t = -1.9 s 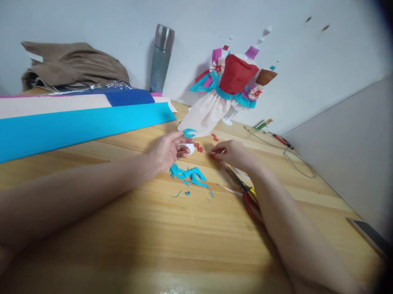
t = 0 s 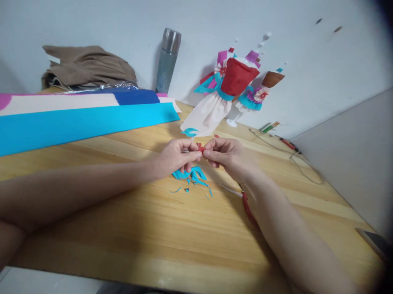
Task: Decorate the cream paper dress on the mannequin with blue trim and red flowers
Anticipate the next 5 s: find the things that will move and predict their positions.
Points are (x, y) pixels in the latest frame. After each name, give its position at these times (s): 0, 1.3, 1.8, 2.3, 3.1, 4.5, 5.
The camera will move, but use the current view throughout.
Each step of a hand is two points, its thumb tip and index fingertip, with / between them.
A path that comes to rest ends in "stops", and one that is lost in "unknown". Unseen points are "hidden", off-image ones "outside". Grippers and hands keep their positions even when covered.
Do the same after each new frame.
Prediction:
small red paper flower: (202, 150) (197, 152) (198, 150) (196, 136) (193, 133) stops
left hand: (205, 152)/(199, 158) (199, 147)/(196, 156) (196, 141)/(197, 153) (187, 138)/(189, 133) (183, 128)/(190, 130) (195, 135)/(193, 131) (195, 132)/(194, 131)
right hand: (199, 153)/(205, 155) (201, 151)/(202, 154) (197, 146)/(204, 155) (200, 134)/(199, 138) (196, 131)/(195, 134) stops

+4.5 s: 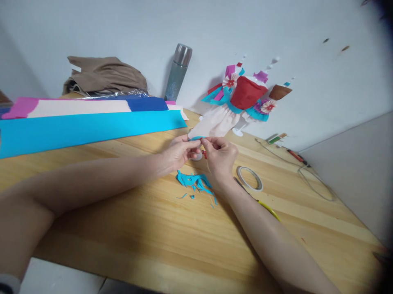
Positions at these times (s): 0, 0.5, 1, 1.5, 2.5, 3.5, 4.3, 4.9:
left hand: (203, 143)/(201, 139) (203, 140)/(202, 139) (203, 140)/(203, 139) (203, 140)/(202, 139) (204, 136)/(200, 136) (206, 136)/(202, 134) (201, 137)/(200, 137) (198, 134)/(199, 137)
right hand: (203, 138)/(202, 141) (204, 137)/(203, 141) (210, 147)/(201, 143) (216, 145)/(209, 141) (206, 131)/(204, 131) (217, 134)/(220, 136) (202, 138)/(199, 141) (200, 138)/(202, 144)

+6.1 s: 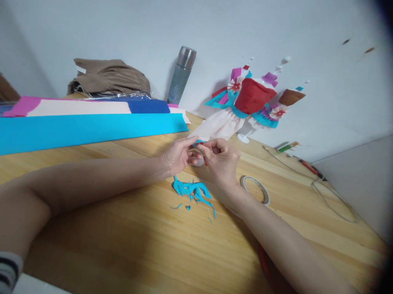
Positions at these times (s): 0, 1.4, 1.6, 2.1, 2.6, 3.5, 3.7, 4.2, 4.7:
left hand: (198, 136)/(201, 142) (196, 136)/(201, 143) (202, 149)/(204, 145) (205, 144)/(202, 145) (203, 140)/(202, 144) (198, 139)/(203, 145) (198, 139)/(203, 145) (202, 146)/(203, 147) (197, 151)/(202, 146)
right hand: (199, 143)/(202, 149) (206, 150)/(205, 153) (210, 153)/(209, 157) (206, 157)/(205, 163) (209, 159)/(208, 164) (207, 158)/(207, 164) (208, 156)/(206, 161) (206, 156)/(206, 162) (208, 158)/(208, 164)

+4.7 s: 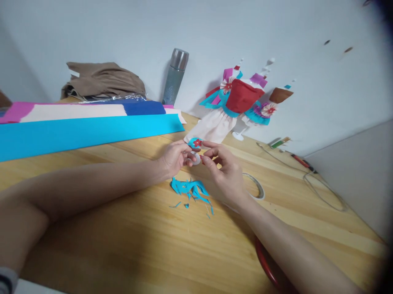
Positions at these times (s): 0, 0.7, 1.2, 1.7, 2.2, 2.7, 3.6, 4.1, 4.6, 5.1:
left hand: (193, 150)/(197, 146) (190, 152)/(194, 148) (188, 152)/(190, 149) (185, 150)/(184, 150) (194, 155)/(193, 151) (190, 151)/(189, 148) (193, 152)/(193, 150) (191, 147)/(190, 150) (195, 148)/(190, 148) (196, 142)/(195, 143)
right hand: (204, 157)/(204, 162) (214, 170)/(216, 175) (248, 235)/(257, 248) (225, 194)/(227, 198) (214, 188)/(216, 193) (214, 183)/(214, 185) (219, 181)/(214, 183) (216, 184)/(213, 186) (214, 183)/(213, 186) (216, 173)/(217, 176)

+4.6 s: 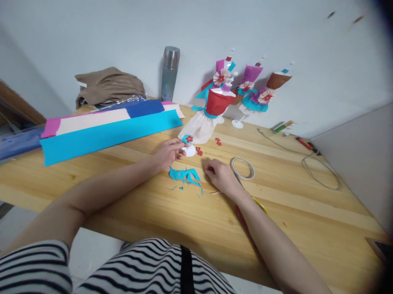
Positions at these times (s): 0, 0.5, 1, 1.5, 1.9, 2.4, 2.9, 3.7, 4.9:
right hand: (208, 170)/(207, 173) (206, 163)/(207, 165) (193, 142)/(191, 145) (194, 142)/(193, 145) (192, 142)/(193, 145) (189, 142)/(193, 145) (191, 141)/(194, 144) (210, 134)/(211, 139) unknown

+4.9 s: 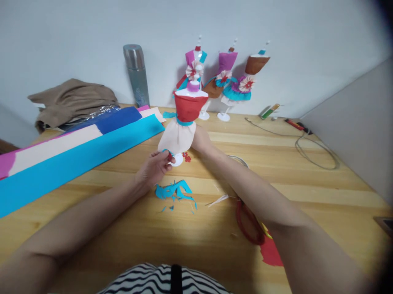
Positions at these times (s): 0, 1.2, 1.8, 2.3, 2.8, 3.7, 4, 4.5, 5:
mannequin with red bodice and cream paper skirt: (184, 127) (177, 115) (173, 120) (176, 127) (181, 127) (185, 124) (186, 124) (185, 120) (187, 119)
left hand: (171, 151)/(167, 156) (172, 153)/(172, 155) (172, 153)/(169, 151) (175, 156)/(175, 153) (175, 157)/(175, 154) (186, 155)/(184, 152) (187, 155)/(185, 154) (187, 154)/(185, 156) (184, 155)/(186, 155)

